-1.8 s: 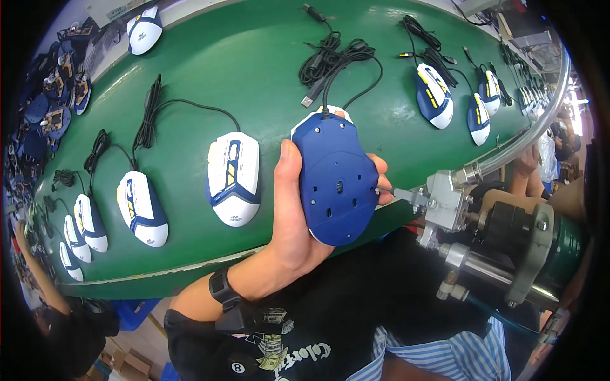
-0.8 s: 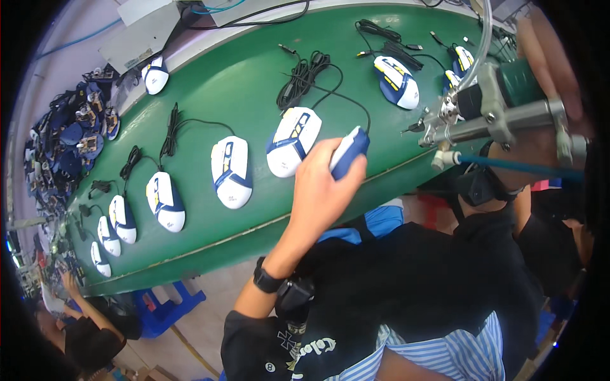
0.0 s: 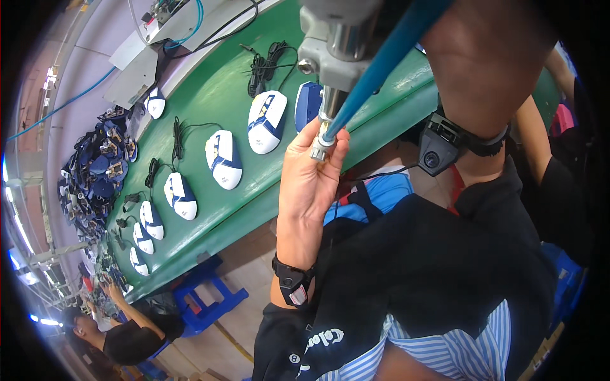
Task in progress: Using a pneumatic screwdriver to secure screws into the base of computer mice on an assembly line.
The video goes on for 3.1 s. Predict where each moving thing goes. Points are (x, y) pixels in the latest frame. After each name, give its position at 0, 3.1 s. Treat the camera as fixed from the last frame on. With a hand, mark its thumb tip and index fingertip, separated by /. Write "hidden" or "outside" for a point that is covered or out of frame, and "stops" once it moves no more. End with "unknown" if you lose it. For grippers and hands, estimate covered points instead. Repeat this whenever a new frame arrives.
blue and white wired mouse: (308, 107) (218, 143)
green and silver pneumatic screwdriver: (341, 33) (408, 31)
left hand: (321, 130)/(326, 115) (301, 70)/(254, 56)

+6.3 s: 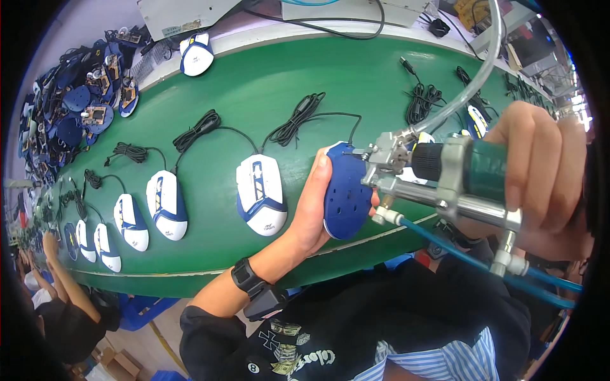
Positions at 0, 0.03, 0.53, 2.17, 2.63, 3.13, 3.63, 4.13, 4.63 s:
blue and white wired mouse: (347, 191) (346, 191) (338, 185) (321, 199) (315, 206) (307, 211) (336, 198) (348, 187) (348, 187)
blue and white wired mouse: (261, 193) (261, 193) (261, 193) (261, 193) (261, 193) (261, 193) (261, 193) (248, 183) (258, 230)
green and silver pneumatic screwdriver: (453, 168) (450, 165) (474, 219) (426, 281) (445, 258) (462, 235) (480, 268) (483, 330) outside
left hand: (321, 151)/(356, 156) (318, 150)/(357, 157) (303, 146)/(352, 158) (284, 156)/(343, 169) (283, 161)/(340, 175) (276, 165)/(332, 179) (328, 172)/(343, 159) (270, 205)/(238, 164) (215, 214)/(259, 194)

